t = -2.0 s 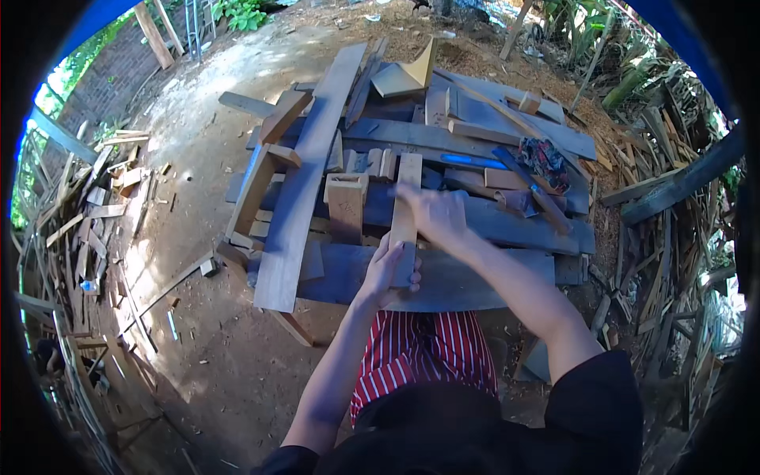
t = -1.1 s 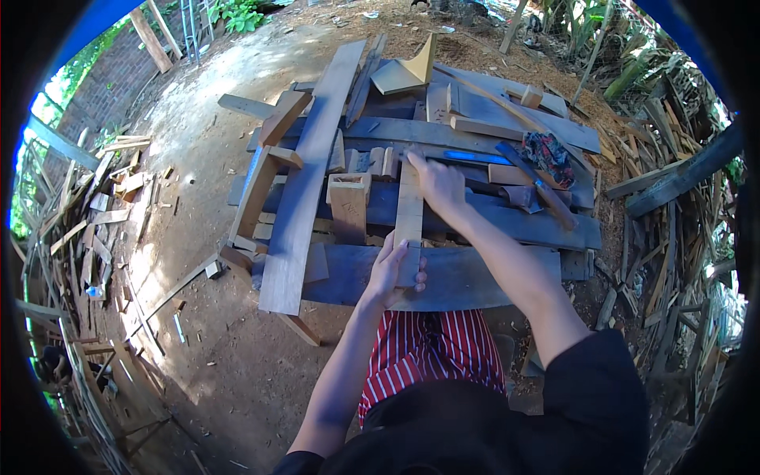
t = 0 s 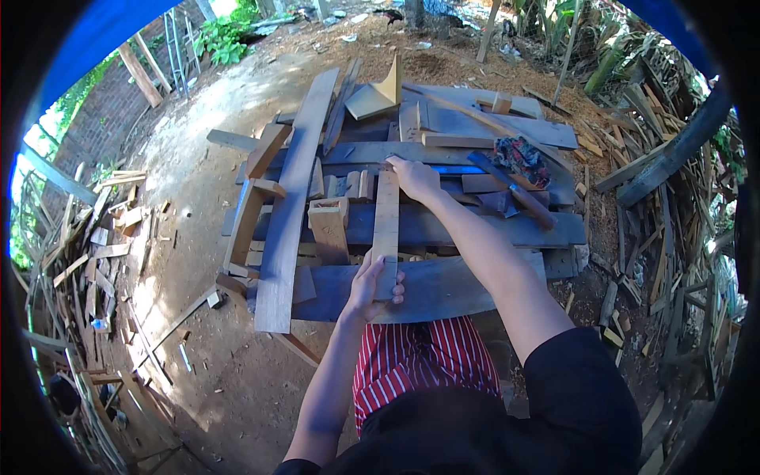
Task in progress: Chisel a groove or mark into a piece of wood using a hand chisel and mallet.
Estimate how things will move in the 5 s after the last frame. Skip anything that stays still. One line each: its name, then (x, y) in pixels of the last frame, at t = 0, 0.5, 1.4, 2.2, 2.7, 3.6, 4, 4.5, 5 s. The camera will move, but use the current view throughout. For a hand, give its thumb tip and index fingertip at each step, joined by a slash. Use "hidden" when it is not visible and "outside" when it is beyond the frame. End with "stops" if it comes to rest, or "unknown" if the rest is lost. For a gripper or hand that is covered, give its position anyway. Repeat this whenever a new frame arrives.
short flat wooden slat: (386, 232) (402, 224) (390, 164) (407, 225) (419, 266) (437, 282) (439, 283) (456, 285) (473, 295)
folded piece of sandpaper: (391, 165) (496, 203) (500, 202) (500, 204) (521, 213) stops
left hand: (380, 259)/(387, 251) (378, 235)/(413, 236) (403, 231)/(388, 200) (386, 270)/(363, 238) (388, 288)/(364, 253) (407, 245)/(401, 229) (372, 236)/(411, 234) (405, 247)/(428, 248) (444, 280)/(473, 261)
right hand: (397, 170)/(393, 159) (499, 215)/(500, 197) (501, 213)/(505, 197) (499, 215)/(509, 196) (480, 258)/(468, 236) (453, 335)/(476, 310) (461, 330)/(479, 309) (467, 323)/(485, 307) (478, 317)/(492, 304)

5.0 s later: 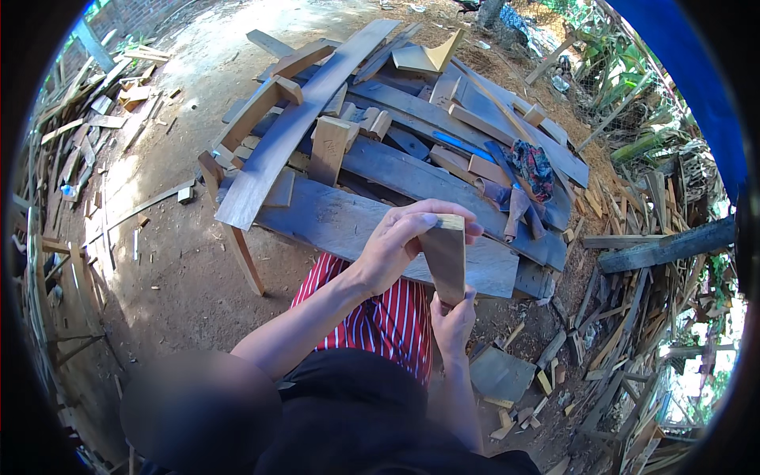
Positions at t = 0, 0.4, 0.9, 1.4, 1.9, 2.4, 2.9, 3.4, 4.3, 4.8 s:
short flat wooden slat: (446, 261) (442, 263) (452, 264) (449, 253) (332, 226) (336, 226) (337, 222) (340, 229) (345, 226) (336, 226)
chisel with round wooden handle: (519, 190) (519, 190) (519, 190) (519, 190) (519, 190) (523, 187) (542, 162) (526, 229) (490, 221) (455, 179)
left hand: (436, 216)/(468, 215) (438, 221)/(466, 226) (468, 269)/(489, 233) (482, 256)/(491, 224) (412, 229)/(409, 211) (407, 233)/(400, 215) (395, 230)/(379, 214) (393, 243)/(400, 207) (392, 239)/(395, 220) (385, 238)/(390, 216)
right hand: (438, 295)/(457, 286) (434, 300)/(453, 287) (432, 297)/(452, 283) (406, 293)/(426, 278) (481, 251)/(494, 235) (539, 220)/(549, 211) (542, 151)/(543, 150) (554, 187)/(555, 181) (481, 199)/(483, 205) (453, 166)/(456, 165)

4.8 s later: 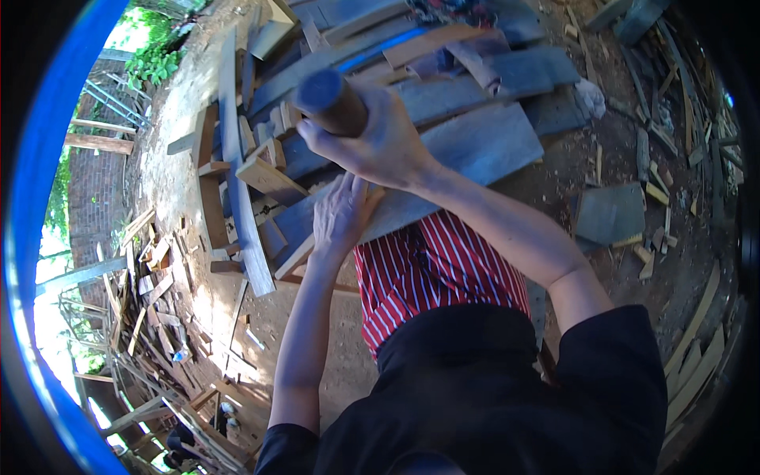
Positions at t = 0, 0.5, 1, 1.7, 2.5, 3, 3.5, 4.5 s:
chisel with round wooden handle: (344, 119) (347, 114) (371, 97) (359, 101) (343, 92) (356, 92) (343, 92) (375, 90)
right hand: (298, 134)/(312, 120) (300, 131)/(310, 116) (323, 111)/(332, 98) (310, 113)/(325, 105) (312, 123)/(318, 111) (314, 121)/(318, 106) (316, 130)/(318, 109) (332, 110)/(337, 96)

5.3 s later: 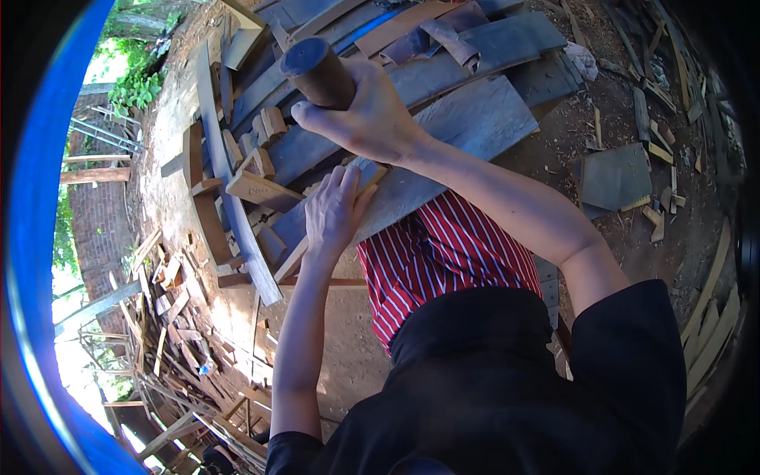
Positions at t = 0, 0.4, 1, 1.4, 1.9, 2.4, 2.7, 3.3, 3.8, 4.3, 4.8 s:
chisel with round wooden handle: (331, 90) (331, 74) (312, 106) (316, 99) (331, 90) (361, 91) (418, 95) (371, 95) (315, 98) (307, 96) (325, 118)
left hand: (369, 190)/(353, 177) (368, 191)/(352, 177) (368, 190)/(354, 169) (370, 191)/(353, 180) (370, 191)/(354, 178) (370, 196)/(359, 182) (374, 200)/(366, 186) (377, 194)/(359, 182) (379, 192)/(363, 176) (378, 192)/(359, 180) (377, 193)/(364, 170)
right hand: (293, 118)/(307, 104) (295, 115)/(310, 104) (274, 134)/(289, 119) (282, 132)/(302, 120) (296, 125)/(308, 111) (325, 116)/(340, 110) (363, 106)/(383, 111) (298, 123)/(315, 115) (262, 139)/(274, 123) (261, 145)/(276, 128) (278, 157)/(293, 143)

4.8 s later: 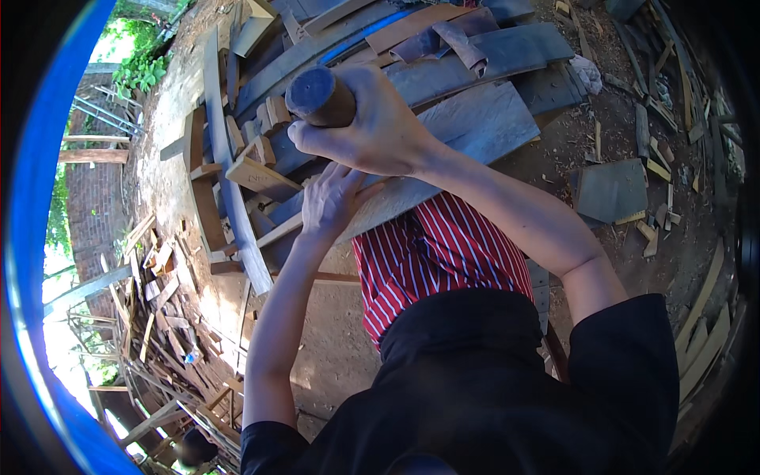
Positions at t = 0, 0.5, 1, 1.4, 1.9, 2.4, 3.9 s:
short flat wooden slat: (323, 205) (320, 211) (320, 210) (319, 209) (321, 208) (321, 211) (330, 229)
chisel with round wooden handle: (332, 109) (321, 121) (349, 99) (346, 84) (358, 87) (341, 107) (421, 96)
right hand: (283, 144)/(298, 132) (277, 144)/(286, 129) (290, 123)/(315, 117) (288, 114)/(315, 105) (308, 119)/(318, 104) (298, 133)/(310, 120) (365, 89)/(384, 98)

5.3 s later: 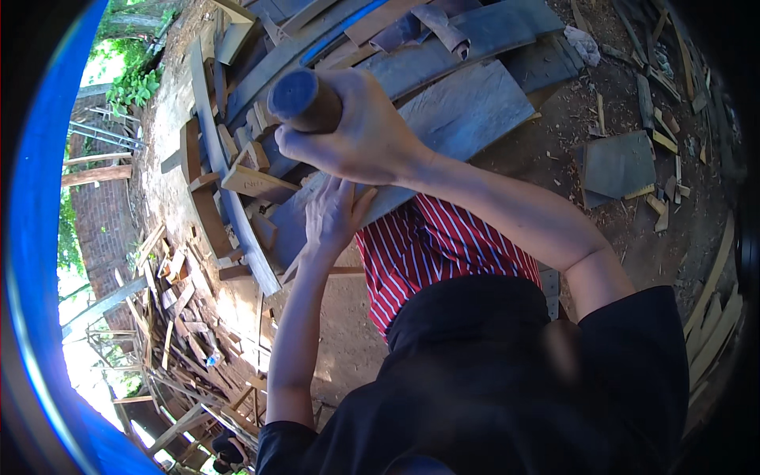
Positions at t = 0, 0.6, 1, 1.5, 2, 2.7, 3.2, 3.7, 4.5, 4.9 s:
short flat wooden slat: (327, 228) (326, 230) (325, 226) (325, 228) (326, 228) (327, 231) (326, 229) (327, 229) (334, 235) (337, 269)
chisel with round wooden handle: (317, 114) (335, 83) (315, 85) (310, 92) (331, 114) (334, 98) (328, 85) (340, 80) (441, 39) (515, 29)
left hand: (370, 193)/(355, 167) (369, 197)/(356, 172) (369, 194)/(355, 168) (368, 193)/(353, 171) (371, 195)/(357, 172) (369, 197)/(356, 174) (370, 195)/(357, 172) (371, 192)/(356, 177) (351, 200)/(337, 178) (332, 217)/(336, 201)
right hand: (267, 139)/(277, 116) (270, 127)/(286, 106) (259, 133)/(287, 117) (264, 132)/(284, 117) (272, 141)/(291, 129) (281, 140)/(286, 115) (279, 132)/(299, 113) (288, 128)/(308, 116) (402, 59)/(426, 53) (475, 0)/(490, 16)

